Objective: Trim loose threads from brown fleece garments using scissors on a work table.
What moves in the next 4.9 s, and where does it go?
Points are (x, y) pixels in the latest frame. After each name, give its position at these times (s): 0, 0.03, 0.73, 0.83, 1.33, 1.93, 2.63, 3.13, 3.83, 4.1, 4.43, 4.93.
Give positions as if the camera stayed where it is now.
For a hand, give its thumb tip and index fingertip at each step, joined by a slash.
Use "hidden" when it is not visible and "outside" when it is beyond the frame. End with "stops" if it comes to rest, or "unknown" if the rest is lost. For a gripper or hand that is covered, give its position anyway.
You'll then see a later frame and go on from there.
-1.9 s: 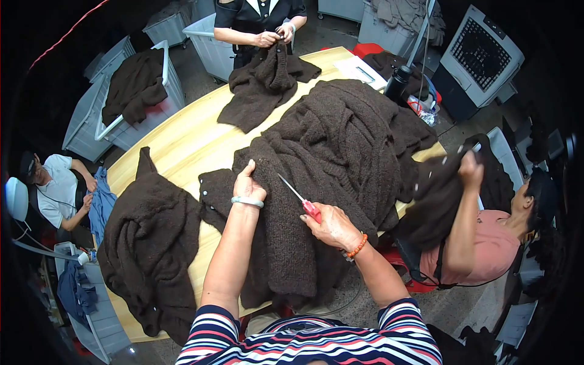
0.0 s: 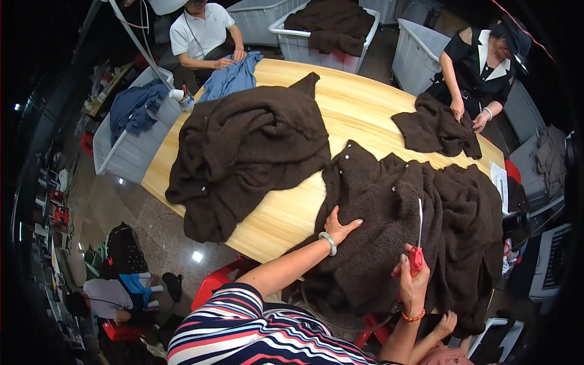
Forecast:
red-handled air blow gun: (417, 255) (413, 254) (367, 212) (376, 209) (309, 229) (283, 234) (312, 219) (313, 241) (335, 224) (330, 219) (337, 244) (222, 252)
bundled pile of brown fleece garments: (246, 146) (246, 146) (246, 146) (246, 146) (246, 146) (246, 146) (255, 156) (294, 161) (294, 161) (294, 163) (288, 170) (288, 170)
left hand: (360, 221)/(337, 205) (359, 222)/(336, 211) (291, 241)/(297, 240) (273, 246)/(279, 246) (218, 240)/(223, 244) (233, 220)/(232, 227) (192, 135)/(185, 130) (249, 166)/(241, 164) (249, 160)/(228, 155) (250, 161)/(231, 155) (238, 209)/(224, 185) (207, 238)/(225, 238)
right hand: (403, 256)/(405, 246) (399, 256)/(401, 245) (354, 213)/(359, 212) (364, 211)/(369, 210) (299, 232)/(312, 226) (289, 237)/(290, 229) (306, 226)/(317, 219) (303, 241)/(323, 243) (326, 232)/(338, 227) (325, 230)/(340, 220) (327, 246)/(343, 233) (227, 260)/(214, 242)

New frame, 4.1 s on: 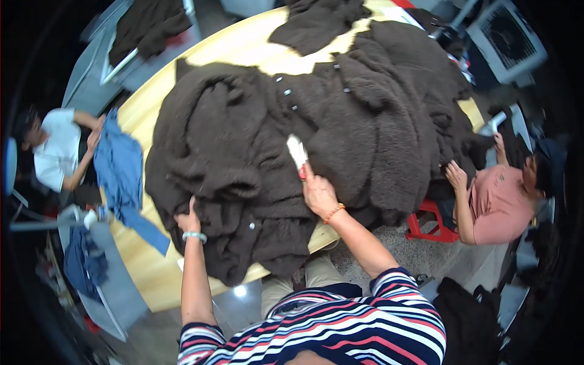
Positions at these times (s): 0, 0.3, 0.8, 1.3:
red-handled air blow gun: (302, 172) (333, 187) (263, 294) (251, 301)
left hand: (193, 197)/(175, 210) (229, 246)/(199, 242) (240, 297)/(250, 281) (224, 306)/(232, 290)
right hand: (308, 183)/(310, 164) (327, 197)/(328, 173) (273, 294)/(248, 294) (273, 290)/(244, 286)

